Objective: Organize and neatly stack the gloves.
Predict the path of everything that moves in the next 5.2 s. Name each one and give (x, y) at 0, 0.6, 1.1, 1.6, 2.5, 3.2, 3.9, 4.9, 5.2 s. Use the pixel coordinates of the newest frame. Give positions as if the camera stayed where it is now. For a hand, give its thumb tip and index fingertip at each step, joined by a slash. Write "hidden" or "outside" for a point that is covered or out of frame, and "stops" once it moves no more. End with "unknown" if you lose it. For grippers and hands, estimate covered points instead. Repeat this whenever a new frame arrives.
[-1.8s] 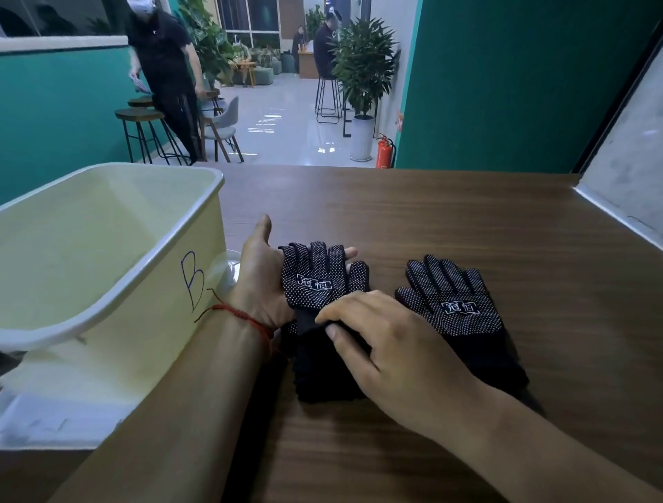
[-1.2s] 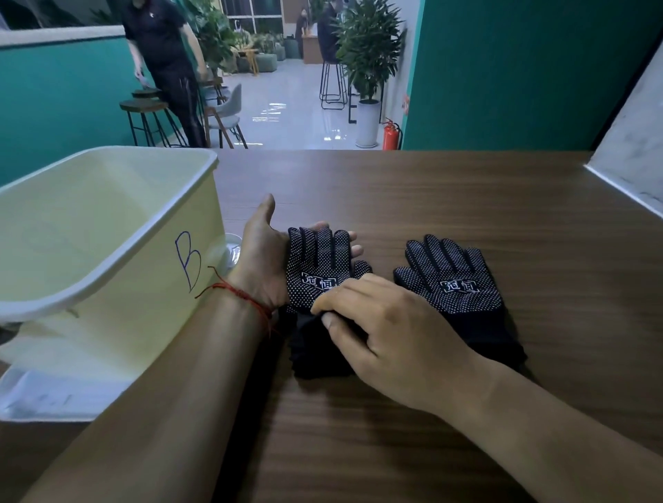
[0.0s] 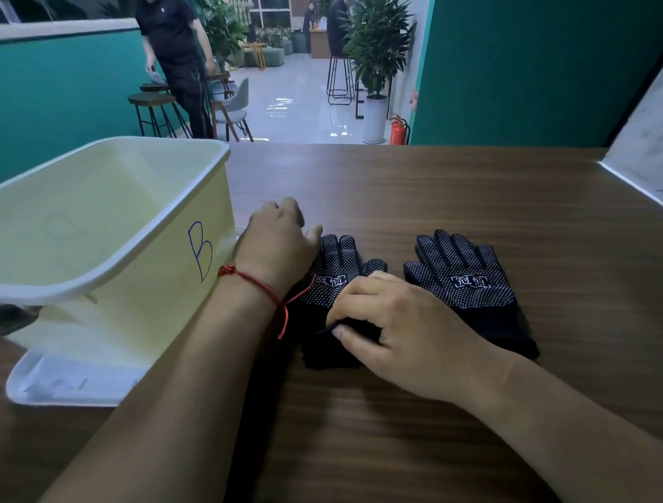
stack of black dotted gloves: (323, 340) (355, 327) (366, 288) (369, 250) (349, 226) (366, 220) stops
stack of black dotted gloves: (477, 304) (458, 318) (449, 287) (455, 250) (475, 224) (499, 226) stops
black dotted glove: (334, 285) (372, 290) (363, 259) (356, 230) (335, 207) (432, 256) (442, 315) (426, 317) (426, 317)
black dotted glove: (468, 284) (436, 292) (430, 259) (440, 232) (457, 215) (457, 216) (457, 224) (402, 216) (402, 263)
left hand: (317, 226)/(298, 225) (358, 257)/(349, 256) (358, 265)/(340, 252) (356, 259)/(342, 250) (316, 223)/(314, 227) (450, 294)/(446, 287) (459, 339)/(427, 265) (344, 240)/(360, 258) (361, 260)/(366, 263)
right hand: (336, 322)/(328, 324) (433, 244)/(430, 246) (444, 263)/(441, 257) (443, 259)/(449, 248) (464, 250)/(464, 234) (474, 244)/(466, 240) (489, 212)/(478, 212) (440, 212)/(425, 182) (434, 270)/(441, 259)

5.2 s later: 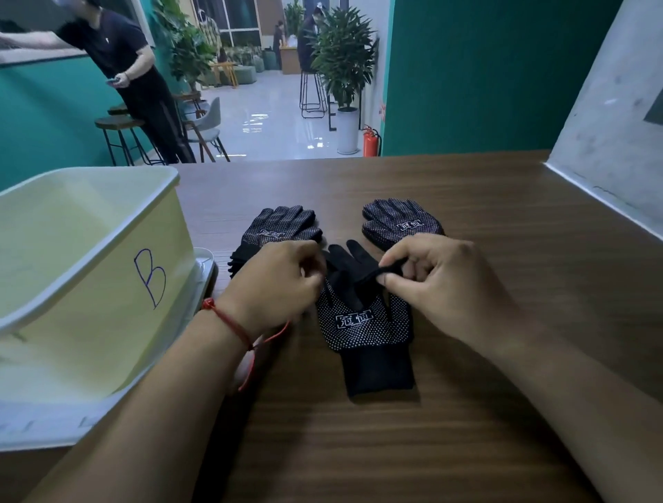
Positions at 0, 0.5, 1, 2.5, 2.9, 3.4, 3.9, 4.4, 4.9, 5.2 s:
black dotted glove: (365, 330) (365, 330) (365, 330) (365, 330) (365, 330) (390, 336) (381, 346) stops
black dotted glove: (354, 274) (344, 274) (356, 278) (363, 301) (360, 301) (390, 301) (371, 303) (370, 302) (364, 298) (363, 297)
left hand: (314, 274)/(321, 276) (356, 315)/(329, 252) (343, 300)/(327, 252) (339, 308)/(336, 305) (336, 313)/(346, 298) (417, 360)/(394, 318) (333, 271)/(328, 273) (331, 253)/(323, 250) (315, 245)/(323, 231) (317, 258)/(321, 261)
right hand: (383, 279)/(388, 267) (373, 269)/(380, 265) (385, 311)/(365, 294) (383, 349)/(384, 339) (389, 348)/(377, 324) (411, 290)/(398, 278) (413, 290)/(397, 288) (416, 292)/(395, 285) (414, 292)/(393, 285) (408, 287)/(394, 287)

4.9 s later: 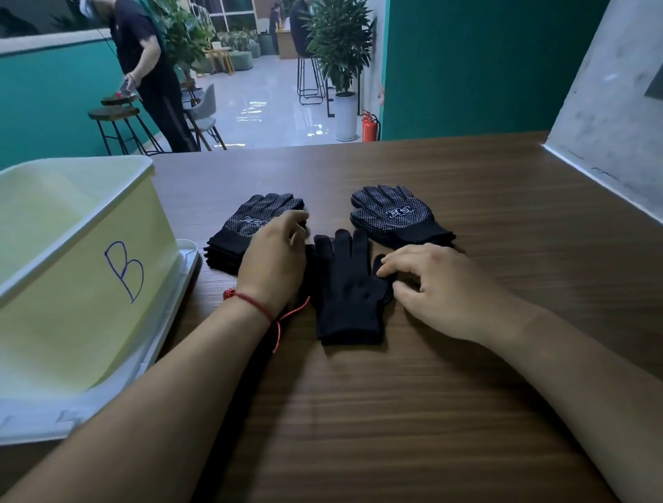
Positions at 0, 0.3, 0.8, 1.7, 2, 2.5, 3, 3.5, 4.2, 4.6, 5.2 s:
black dotted glove: (350, 338) (350, 338) (350, 338) (350, 338) (350, 338) (350, 338) (348, 289) (351, 296) (340, 292) (348, 277) (340, 275)
black dotted glove: (349, 287) (348, 287) (348, 287) (350, 286) (345, 285) (345, 286) (347, 274) (350, 278) (343, 276) (351, 284) (344, 285)
left hand: (299, 234)/(308, 220) (302, 248)/(307, 251) (310, 234)/(308, 240) (329, 222)/(327, 231) (325, 218)/(325, 224) (311, 289)/(321, 287) (352, 318)/(359, 315) (351, 331)/(355, 303) (344, 311)/(341, 310) (333, 292)/(301, 297) (328, 266)/(306, 259)
right hand: (400, 281)/(379, 274) (393, 276)/(380, 276) (382, 279)/(379, 276) (388, 284)/(380, 281) (384, 312)/(368, 307) (381, 306)/(370, 308) (380, 305)/(368, 301) (387, 311)/(380, 304) (375, 306)/(356, 297) (373, 269)/(380, 286) (363, 277)/(366, 246)

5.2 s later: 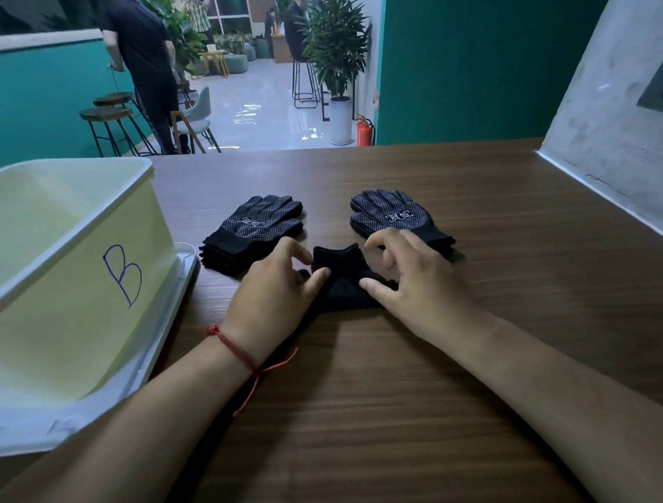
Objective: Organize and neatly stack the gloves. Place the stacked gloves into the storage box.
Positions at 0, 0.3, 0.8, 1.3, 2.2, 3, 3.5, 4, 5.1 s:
black dotted glove: (345, 280) (335, 286) (345, 288) (350, 276) (352, 266) (349, 265) (342, 262) (322, 240) (90, 219)
black dotted glove: (345, 289) (335, 291) (347, 293) (348, 283) (350, 279) (347, 273) (345, 268) (325, 248) (88, 224)
left hand: (330, 270)/(307, 263) (316, 275)/(331, 255) (342, 316)/(339, 293) (337, 266)/(334, 256) (332, 268)/(343, 259) (332, 271)/(331, 252) (324, 260)/(321, 249) (303, 233)/(302, 231) (6, 135)/outside
right hand: (365, 281)/(368, 250) (376, 292)/(338, 273) (373, 287)/(345, 254) (355, 280)/(357, 270) (378, 272)/(362, 251) (383, 267)/(408, 248) (372, 268)/(376, 265) (362, 247)/(359, 221) (181, 235)/(180, 199)

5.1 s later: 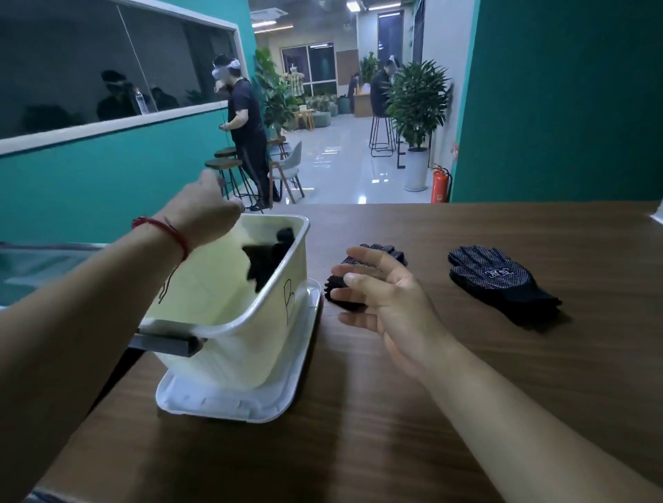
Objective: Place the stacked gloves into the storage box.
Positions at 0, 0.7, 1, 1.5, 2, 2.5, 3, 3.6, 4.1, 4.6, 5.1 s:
black dotted glove: (360, 262) (360, 262) (360, 262) (373, 265) (430, 318) (440, 342) (432, 341) (439, 348) stops
black dotted glove: (498, 273) (498, 273) (498, 273) (498, 273) (498, 273) (508, 275) (499, 284) (501, 307) (447, 265) (447, 327) (456, 328)
left hand: (240, 204)/(227, 194) (359, 240)/(360, 232) (367, 279)/(360, 278) (357, 280)/(352, 285) (444, 320)/(427, 324) (454, 330)/(445, 334) (411, 307)/(401, 307) (420, 311)/(422, 305) (386, 299)/(391, 296) (406, 326)/(406, 315) (419, 351)/(419, 303)
right hand: (348, 279)/(347, 253) (433, 274)/(430, 250) (475, 293)/(467, 277) (498, 314)/(493, 300) (499, 313)/(498, 288) (503, 308)/(495, 287) (512, 295)/(499, 272) (501, 278)/(493, 271) (474, 280)/(463, 249) (483, 355)/(451, 337) (458, 362)/(465, 341)

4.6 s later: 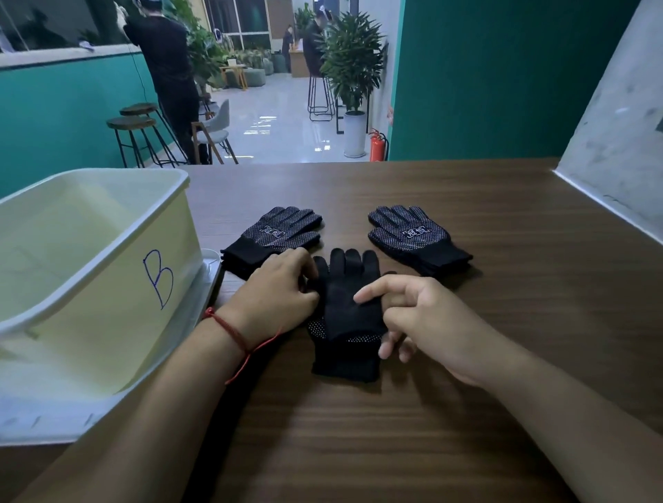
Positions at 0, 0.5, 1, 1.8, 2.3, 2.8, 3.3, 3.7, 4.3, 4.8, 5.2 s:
black dotted glove: (347, 347) (347, 347) (349, 326) (358, 348) (372, 352) (372, 352) (372, 352) (372, 352) (372, 352) (372, 352) (362, 355)
black dotted glove: (349, 294) (356, 292) (356, 281) (360, 299) (369, 302) (367, 304) (370, 305) (365, 300) (363, 303) (369, 312) (361, 309)
left hand: (312, 295)/(313, 283) (326, 322)/(329, 268) (342, 339)/(321, 253) (345, 340)/(345, 264) (342, 340)/(347, 324) (334, 342)/(342, 327) (349, 347)/(347, 319) (361, 306)/(353, 320) (351, 298)/(336, 259) (346, 311)/(364, 264) (342, 317)/(356, 261)
right hand: (390, 319)/(357, 303) (364, 331)/(372, 306) (367, 312)/(361, 306) (387, 336)/(355, 314) (405, 298)/(396, 294) (397, 288)/(391, 295) (405, 289)/(401, 299) (376, 306)/(383, 312) (376, 310)/(362, 279) (372, 312)/(361, 273) (367, 359)/(365, 348)

